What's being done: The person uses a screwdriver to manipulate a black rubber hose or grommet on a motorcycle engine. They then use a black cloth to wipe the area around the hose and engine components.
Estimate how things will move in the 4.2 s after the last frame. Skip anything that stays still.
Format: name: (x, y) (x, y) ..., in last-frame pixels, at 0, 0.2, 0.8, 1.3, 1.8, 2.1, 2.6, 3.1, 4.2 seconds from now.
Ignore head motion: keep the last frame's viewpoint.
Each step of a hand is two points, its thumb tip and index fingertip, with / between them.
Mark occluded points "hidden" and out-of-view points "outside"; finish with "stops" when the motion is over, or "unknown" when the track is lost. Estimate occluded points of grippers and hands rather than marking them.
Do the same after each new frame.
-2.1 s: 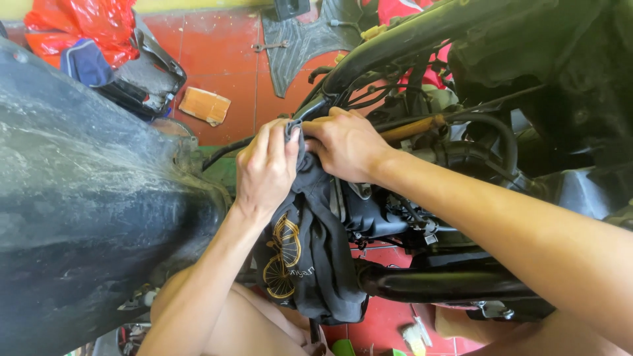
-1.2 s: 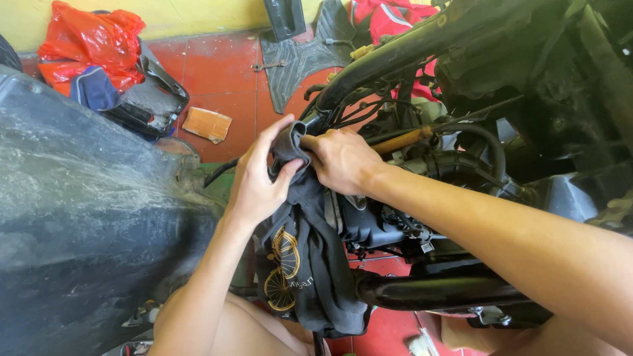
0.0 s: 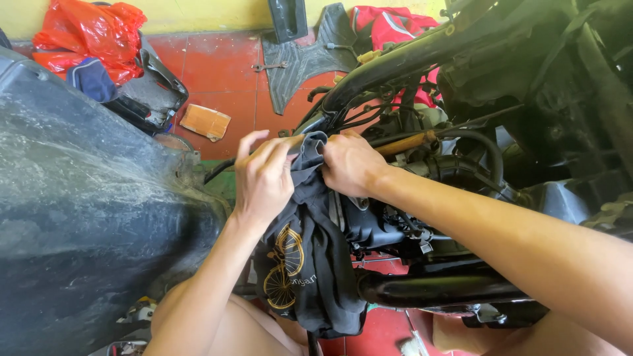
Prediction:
black cloth with yellow bicycle print: (310, 244) (309, 243) (308, 246) (303, 251) (300, 250) (298, 232) (295, 237) (295, 246) (304, 247)
left hand: (299, 148)/(299, 141) (320, 162)/(305, 137) (309, 154)/(302, 140) (302, 153)/(300, 139) (308, 155)/(300, 141) (244, 142)/(259, 146) (248, 142)/(274, 155) (304, 158)/(302, 137) (295, 161)/(291, 151)
right hand: (323, 164)/(331, 167) (327, 164)/(331, 167) (326, 166)/(332, 168) (323, 165)/(333, 167) (326, 167)/(331, 166) (309, 158)/(319, 161) (304, 157)/(319, 162) (321, 159)/(328, 161) (314, 163)/(321, 166)

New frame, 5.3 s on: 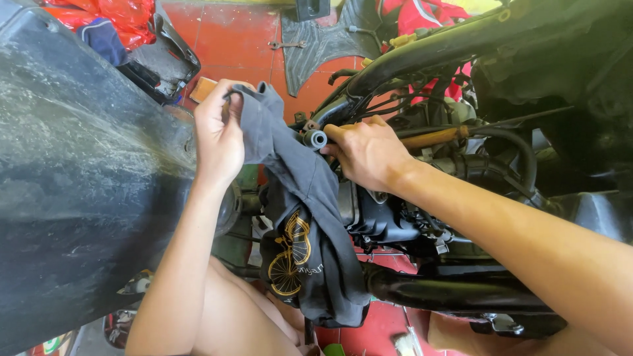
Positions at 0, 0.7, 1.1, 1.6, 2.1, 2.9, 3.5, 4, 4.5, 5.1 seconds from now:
black cloth with yellow bicycle print: (305, 213) (309, 214) (310, 225) (312, 231) (316, 229) (320, 226) stops
black rubber spark plug cap: (315, 139) (327, 134) (328, 137) (329, 141) (323, 137) (323, 136) (315, 139) (315, 141) (313, 144) (321, 139)
left hand: (239, 89)/(259, 96) (268, 105)/(303, 97) (299, 133)/(330, 118) (323, 149)/(333, 121) (319, 142)/(328, 121) (287, 139)/(310, 123) (319, 136)/(329, 121) (318, 142)/(321, 123) (316, 146)/(321, 126) (309, 145)/(316, 123)

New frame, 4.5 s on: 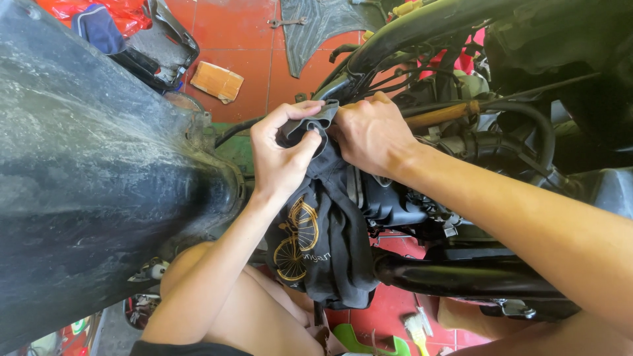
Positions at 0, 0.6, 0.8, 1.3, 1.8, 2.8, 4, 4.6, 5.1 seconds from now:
black cloth with yellow bicycle print: (322, 213) (324, 210) (328, 210) (326, 207) (327, 211) (325, 218) (336, 213) (324, 205) (322, 199)
black rubber spark plug cap: (314, 127) (321, 121) (324, 119) hidden hidden hidden hidden (321, 128) (331, 105)
left hand: (315, 129)/(320, 106) (308, 127)/(314, 103) (296, 121)/(303, 99) (305, 116)/(321, 96) (304, 133)/(321, 117) (309, 103)/(311, 114) (317, 103)/(312, 123) (288, 105)/(300, 102) (292, 98)/(294, 95)
right hand: (331, 129)/(350, 136) (330, 125)/(346, 130) (327, 128)/(343, 129) (330, 125)/(343, 127) (341, 130)/(344, 133) (345, 130)/(348, 135) (335, 128)/(341, 126) (334, 137)/(319, 117) (326, 117)/(340, 106)

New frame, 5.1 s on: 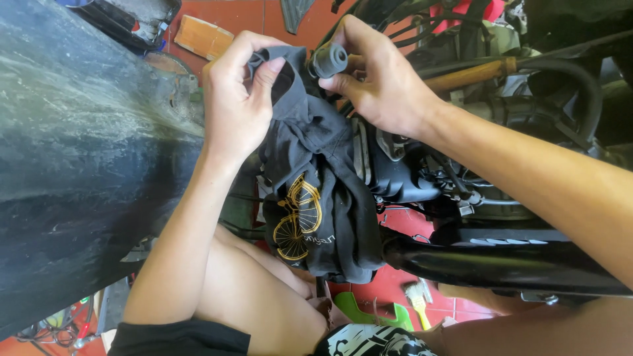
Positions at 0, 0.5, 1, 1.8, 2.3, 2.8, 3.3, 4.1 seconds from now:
black cloth with yellow bicycle print: (318, 175) (313, 177) (309, 180) (313, 185) (311, 177) (313, 181) (315, 185) (321, 190)
black rubber spark plug cap: (329, 60) (313, 81) (314, 88) (316, 98) (313, 94) (313, 95) hidden hidden
left hand: (280, 52)/(283, 47) (286, 62)/(275, 47) (280, 70)/(281, 48) (313, 92)/(306, 81) (276, 72)/(297, 45) (289, 87)/(289, 91) (279, 99)/(288, 104) (295, 111)/(295, 113)
right hand: (324, 77)/(340, 62) (313, 101)/(313, 93) (305, 113)/(319, 91) (305, 120)/(322, 99) (303, 119)/(320, 96) (305, 122)/(321, 99) (304, 127)/(340, 104) (318, 127)/(345, 106)

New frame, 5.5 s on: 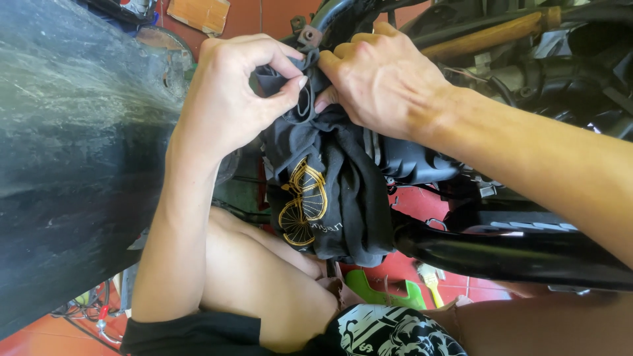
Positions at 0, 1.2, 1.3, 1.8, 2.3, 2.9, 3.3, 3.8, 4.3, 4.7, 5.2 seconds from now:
black cloth with yellow bicycle print: (327, 174) (319, 171) (317, 171) (318, 169) (318, 172) (315, 173) (312, 172) (306, 179) (305, 183) (303, 179) (292, 204)
black rubber spark plug cap: hidden (311, 47) (311, 48) (310, 62) (309, 64) (308, 37) (307, 23) (313, 23) (313, 14) (313, 15) outside
left hand: (301, 83)/(296, 82) (282, 42)/(290, 42) (284, 38)/(293, 37) (308, 53)/(288, 49) (305, 49)/(281, 56) (323, 68)/(303, 15) (308, 46)/(299, 1) (317, 45)/(298, 10) (324, 51)/outside (277, 21)/(274, 31) (334, 39)/outside
right hand: (313, 98)/(343, 75) (307, 74)/(331, 54) (307, 77)/(334, 56) (311, 87)/(341, 64) (310, 86)/(342, 63) (330, 43)/(329, 46) (308, 47)/(308, 18) (344, 26)/(313, 9) (317, 12)/outside (330, 2)/outside outside

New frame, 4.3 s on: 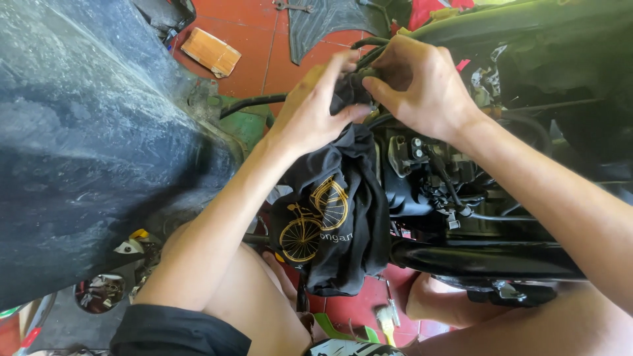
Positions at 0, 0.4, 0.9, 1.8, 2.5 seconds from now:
black rubber spark plug cap: (365, 82) (367, 83) (384, 76) (382, 81) (373, 79)
left hand: (365, 107)/(358, 65) (339, 81)/(334, 86) (379, 100)/(376, 75) (383, 104)/(375, 88) (350, 77)/(326, 112)
right hand: (370, 82)/(383, 75) (381, 78)/(389, 67) (406, 64)/(396, 57) (402, 79)/(378, 72) (382, 71)/(380, 54)

